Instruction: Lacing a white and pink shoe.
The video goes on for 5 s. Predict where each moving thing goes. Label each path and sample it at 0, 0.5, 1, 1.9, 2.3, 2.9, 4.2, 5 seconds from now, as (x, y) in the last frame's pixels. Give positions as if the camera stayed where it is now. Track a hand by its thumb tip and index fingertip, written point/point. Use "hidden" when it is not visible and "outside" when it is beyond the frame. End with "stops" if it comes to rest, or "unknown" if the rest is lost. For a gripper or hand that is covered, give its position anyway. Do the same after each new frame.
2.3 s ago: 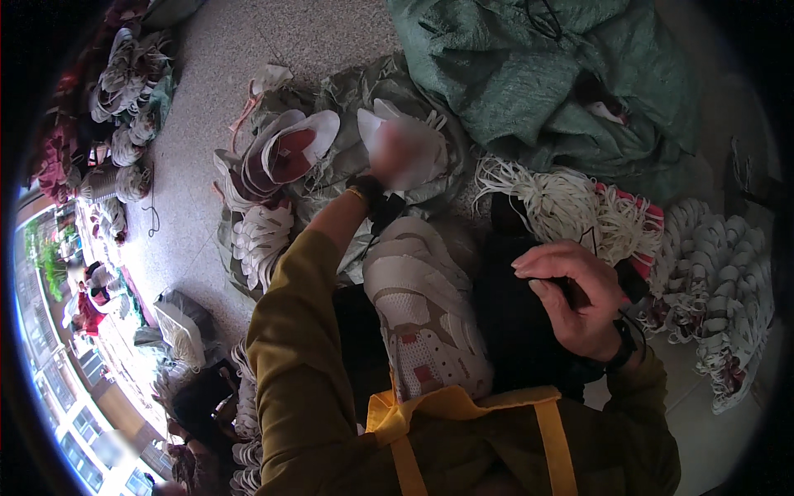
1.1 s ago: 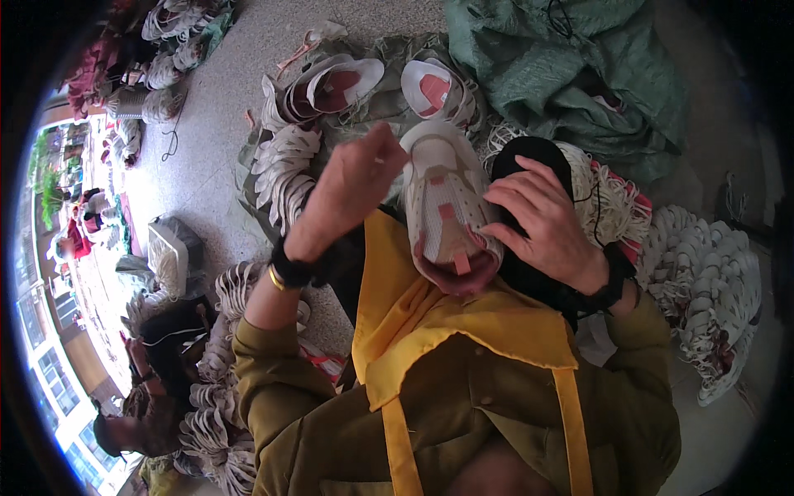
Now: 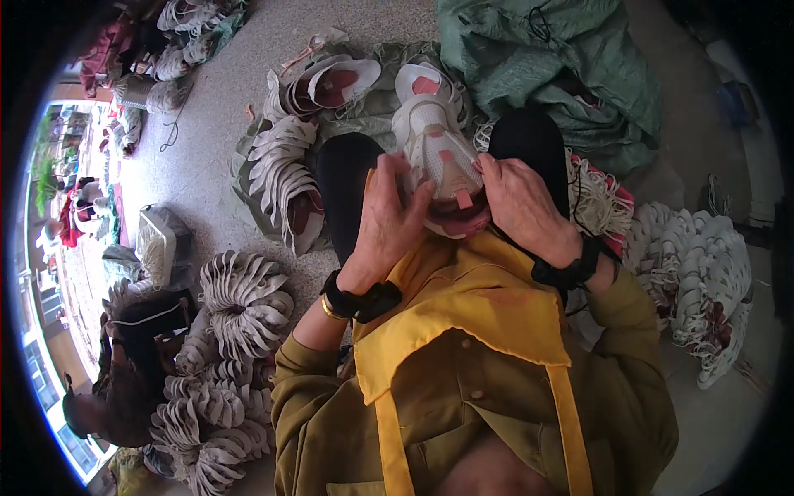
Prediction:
white and pink shoe: (442, 167) (438, 166) (438, 170) (436, 172) (438, 170) (434, 169) (444, 172) (401, 182)
white shoelace: hidden hidden hidden hidden hidden hidden (549, 89) (526, 154)
left hand: (424, 183)/(406, 168) (431, 180)/(404, 162) (433, 214)/(413, 179) (417, 205)/(407, 182) (415, 201)/(404, 182) (408, 211)/(403, 184) (411, 202)/(403, 177) (489, 175)/(478, 181)
right hand: (490, 179)/(483, 161) (484, 185)/(472, 140) (484, 209)/(479, 163) (501, 221)/(491, 175) (591, 185)/(593, 173) (544, 162)/(549, 161) (558, 95)/(551, 95) (569, 138)/(566, 135)

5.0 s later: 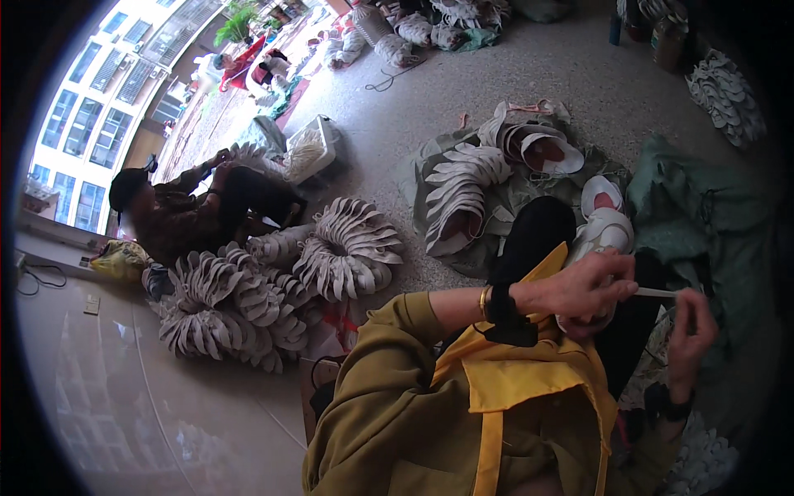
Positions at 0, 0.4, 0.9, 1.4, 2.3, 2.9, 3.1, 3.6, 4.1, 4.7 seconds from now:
white and pink shoe: (600, 248) (600, 248) (600, 248) (600, 248) (616, 271) (617, 271) (616, 270) (618, 269) stops
white shoelace: (656, 293) (668, 295) (646, 310) (623, 324) (622, 290) (623, 292) (626, 292) (627, 287) (613, 270) (609, 266)
left hand: (631, 290)/(620, 290) (625, 272)/(613, 279) (624, 308)/(615, 303) (615, 324)/(609, 314) (569, 284)/(570, 268) (563, 286)/(567, 273) (561, 284)/(566, 272) (562, 283)/(566, 274) (585, 263)/(576, 251) (594, 255)/(586, 246)
right hand: (684, 300)/(684, 296) (718, 321)/(719, 315) (680, 313)/(681, 301) (627, 324)/(627, 320) (610, 288)/(614, 287) (606, 289)/(610, 286) (606, 288)/(609, 286) (603, 282)/(608, 281) (615, 277)/(619, 276) (612, 273)/(615, 269)

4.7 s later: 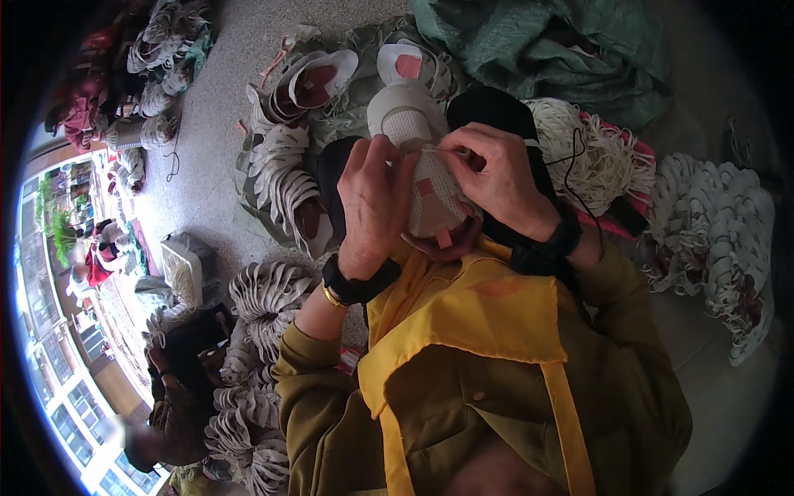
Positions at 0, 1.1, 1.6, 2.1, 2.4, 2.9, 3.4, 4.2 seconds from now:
white shoelace: (437, 150) (429, 147) (425, 149) (425, 146) (421, 147) (419, 148) stops
right hand: (448, 153)/(446, 146) (440, 146)/(438, 141) (437, 146)/(438, 144) (437, 144)/(438, 142) (437, 142)/(435, 140) (429, 144)/(432, 142) (425, 142)/(429, 136) (432, 142)/(432, 140)

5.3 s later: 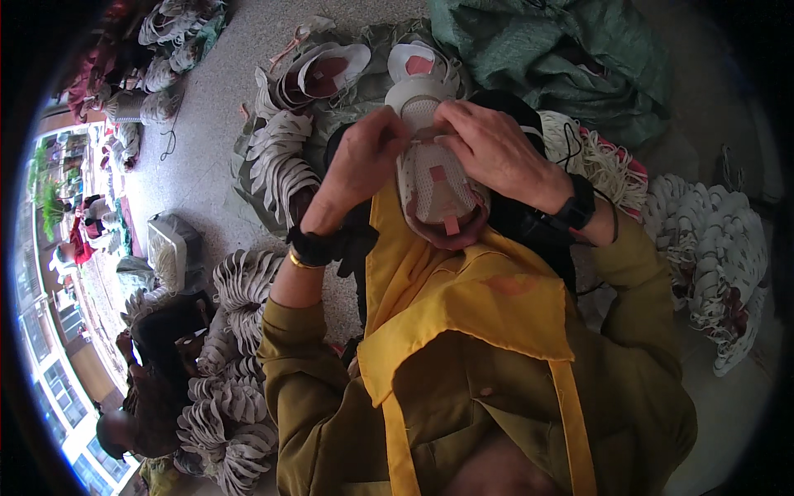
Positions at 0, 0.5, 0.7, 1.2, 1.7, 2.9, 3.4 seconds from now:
left hand: (398, 141)/(397, 137) (330, 184)/(323, 180) (346, 174)/(335, 165) (336, 180)/(332, 179) (286, 203)/(285, 203) (159, 308)/(161, 310) (173, 295)/(174, 297)
right hand: (448, 136)/(444, 121) (477, 136)/(471, 123) (478, 138)/(473, 125) (484, 138)/(482, 129) (508, 133)/(498, 116) (664, 150)/(660, 140) (683, 159)/(680, 156)

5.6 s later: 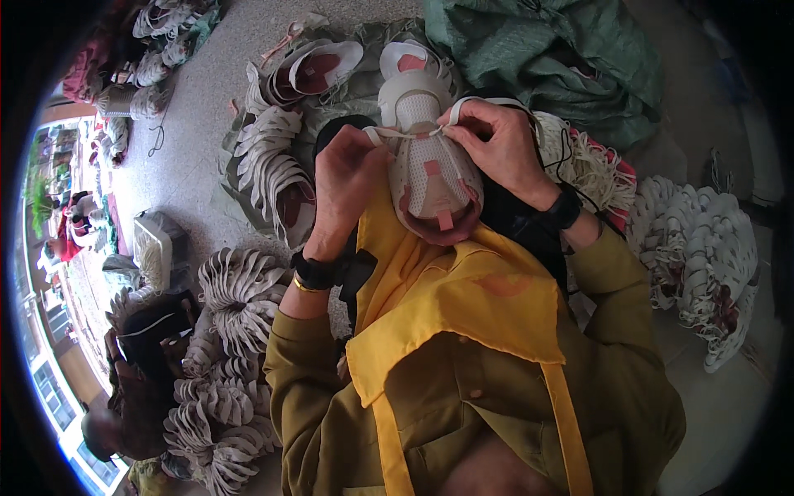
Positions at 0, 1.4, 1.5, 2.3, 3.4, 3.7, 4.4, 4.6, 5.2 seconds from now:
white shoelace: (419, 134) (422, 133) (422, 132) (431, 130) (438, 130) (435, 131) (416, 132) stops
left hand: (384, 148)/(378, 150) (398, 137)/(387, 138) (397, 137)/(384, 138) (426, 145)/(395, 137) (434, 141)/(400, 127) (435, 144)/(400, 129) (419, 161)/(400, 135) (406, 149)/(398, 127) (402, 146)/(403, 131)
right hand: (449, 125)/(446, 121) (447, 125)/(456, 116) (448, 125)/(459, 116) (458, 155)/(451, 121) (458, 139)/(454, 129) (458, 147)/(446, 137) (433, 166)/(438, 157) (426, 144)/(428, 137) (425, 142)/(426, 135)

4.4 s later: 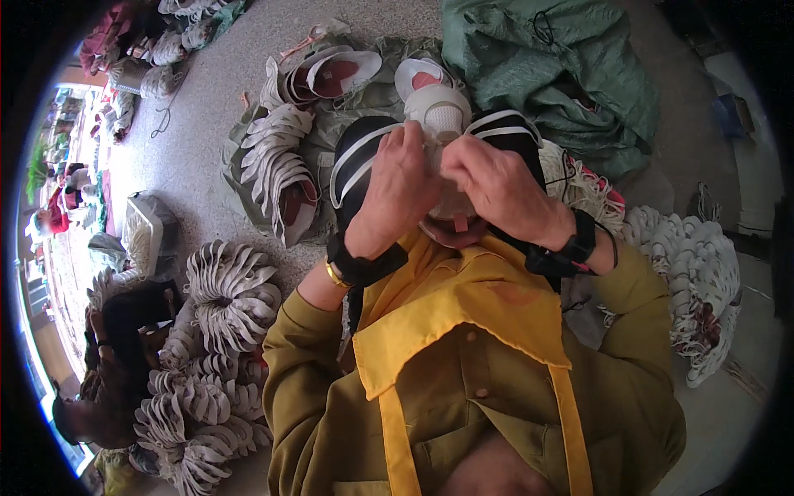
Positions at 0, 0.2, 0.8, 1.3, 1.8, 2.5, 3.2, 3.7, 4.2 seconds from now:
white and pink shoe: (444, 164) (444, 166) (443, 168) (442, 169) (450, 168) (477, 197) stops
white shoelace: (438, 141) (435, 143) (435, 145) (432, 146) (485, 178) (536, 135) (513, 105) (503, 102) (505, 113)
left hand: (436, 170)/(421, 143) (424, 157)/(420, 136) (420, 154)/(424, 140) (419, 155)/(418, 142) (417, 153)/(415, 147) (502, 126)/(496, 117) (510, 102)/(503, 110) (491, 88)/(486, 100) (504, 109)/(486, 100)
right hand: (452, 172)/(458, 165) (445, 154)/(448, 148) (442, 153)/(443, 147) (443, 153)/(448, 149) (555, 218)/(563, 220) (584, 116)/(573, 103) (538, 52)/(511, 34) (554, 47)/(504, 27) (508, 74)/(494, 68)

